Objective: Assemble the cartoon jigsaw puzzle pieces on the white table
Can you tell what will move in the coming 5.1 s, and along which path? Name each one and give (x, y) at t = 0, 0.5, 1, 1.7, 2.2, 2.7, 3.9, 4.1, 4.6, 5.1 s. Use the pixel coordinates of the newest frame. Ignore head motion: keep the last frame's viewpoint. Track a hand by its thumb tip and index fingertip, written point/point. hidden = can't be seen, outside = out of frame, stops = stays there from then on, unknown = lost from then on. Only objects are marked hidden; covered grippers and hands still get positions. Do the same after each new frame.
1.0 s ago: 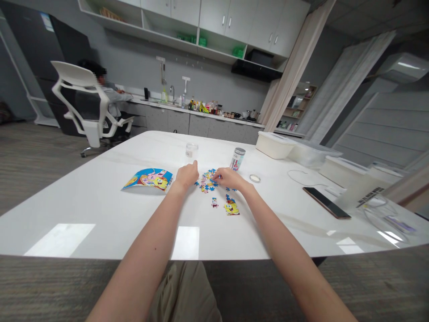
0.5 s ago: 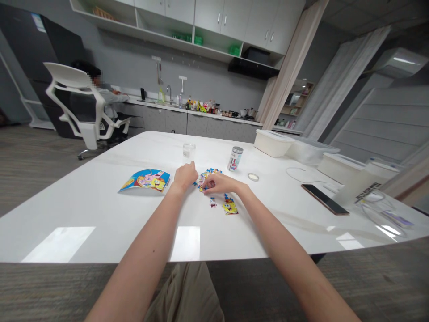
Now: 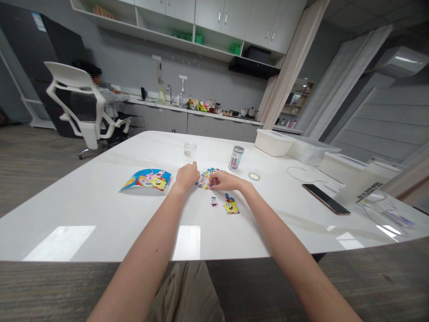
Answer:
pink and yellow puzzle piece: (208, 185) (210, 184) (213, 178) (214, 176) (214, 178) (215, 177) (215, 181) stops
left hand: (194, 171)/(194, 169) (195, 172)/(195, 169) (211, 175)/(211, 175) (214, 178)/(212, 177) (214, 188)/(213, 188) stops
right hand: (210, 189)/(211, 188) (215, 189)/(214, 188) (216, 184)/(216, 184) (216, 180)/(217, 179) (213, 178)/(215, 177) (215, 172)/(215, 176) (216, 177)/(215, 178) stops

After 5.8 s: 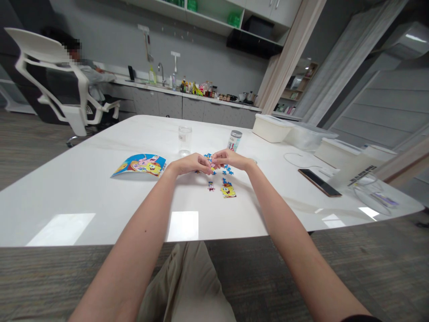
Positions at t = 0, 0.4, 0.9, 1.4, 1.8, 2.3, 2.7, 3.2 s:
pink and yellow puzzle piece: (212, 166) (213, 174) (215, 180) (217, 186) (219, 192) stops
left hand: (212, 174)/(211, 174) (214, 178)/(205, 180) (209, 197)/(218, 196) (210, 197)/(217, 191) stops
right hand: (212, 163)/(214, 166) (213, 179)/(214, 182) (217, 182)/(218, 185) (218, 186)/(217, 189) (223, 183)/(221, 188) (222, 191)/(234, 196) (222, 194)/(217, 192) (220, 194)/(224, 194)

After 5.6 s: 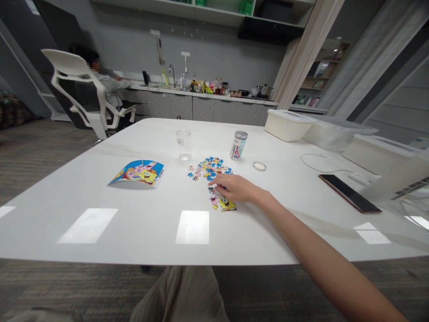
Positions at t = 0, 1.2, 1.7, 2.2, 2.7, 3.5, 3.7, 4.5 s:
right hand: (217, 188)/(209, 188) (215, 190)/(210, 192) (219, 189)/(211, 190) (219, 191)/(216, 191) (222, 189)/(216, 194) (220, 192)/(220, 194) (222, 187)/(220, 190) (217, 192)/(213, 191)

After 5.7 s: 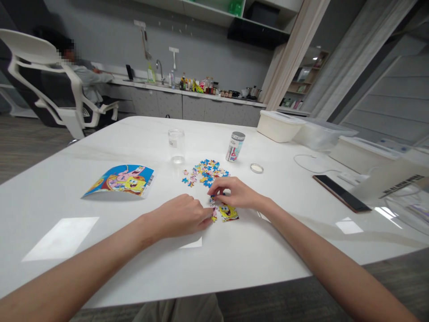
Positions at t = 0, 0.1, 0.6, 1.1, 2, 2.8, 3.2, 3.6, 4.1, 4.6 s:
right hand: (217, 197)/(210, 197) (217, 199)/(210, 199) (219, 197)/(211, 204) (228, 183)/(218, 188) (215, 198)/(211, 201) (213, 195)/(211, 198) stops

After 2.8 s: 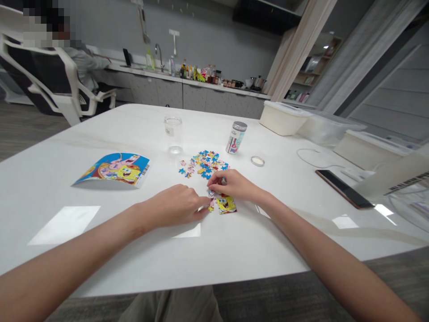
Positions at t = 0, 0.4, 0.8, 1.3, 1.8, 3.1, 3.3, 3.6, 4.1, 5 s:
small white, pink and blue puzzle section: (211, 196) (211, 196) (212, 197) (212, 197) (212, 197) (211, 193) (211, 193) (208, 193) (206, 198) (197, 199)
left hand: (206, 207)/(203, 206) (205, 207)/(204, 207) (205, 207)/(203, 207) (207, 207)/(202, 204) (206, 207)/(201, 206) (206, 206)/(201, 204) (206, 206)/(201, 204) (206, 204)/(199, 203) (203, 203)/(202, 199) (200, 199)/(198, 195)
right hand: (210, 188)/(209, 190) (208, 188)/(207, 192) (209, 190)/(208, 192) (210, 188)/(209, 191) (210, 187)/(209, 190) (223, 205)/(220, 202) (223, 205)/(220, 202) (224, 201)/(222, 201) (224, 195)/(223, 197) (224, 192)/(223, 195)

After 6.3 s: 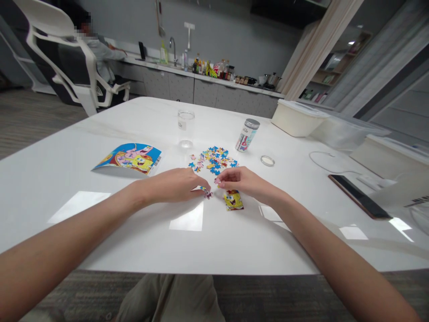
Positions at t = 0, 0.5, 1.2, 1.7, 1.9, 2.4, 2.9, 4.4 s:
pink and yellow puzzle piece: (217, 182) (220, 184) (222, 187) (224, 189) stops
left hand: (202, 191)/(208, 193) (201, 191)/(206, 193) (204, 192)/(207, 192) (204, 190)/(208, 190) (206, 194)/(211, 193) (214, 205)/(218, 206) (214, 204)/(220, 206) (216, 194)/(211, 186)
right hand: (217, 187)/(216, 186) (219, 183)/(220, 184) (220, 186)/(223, 186) (225, 186)/(225, 186) (226, 186)/(224, 186) (225, 188)/(224, 189) (226, 189)/(224, 190) (227, 179)/(227, 181)

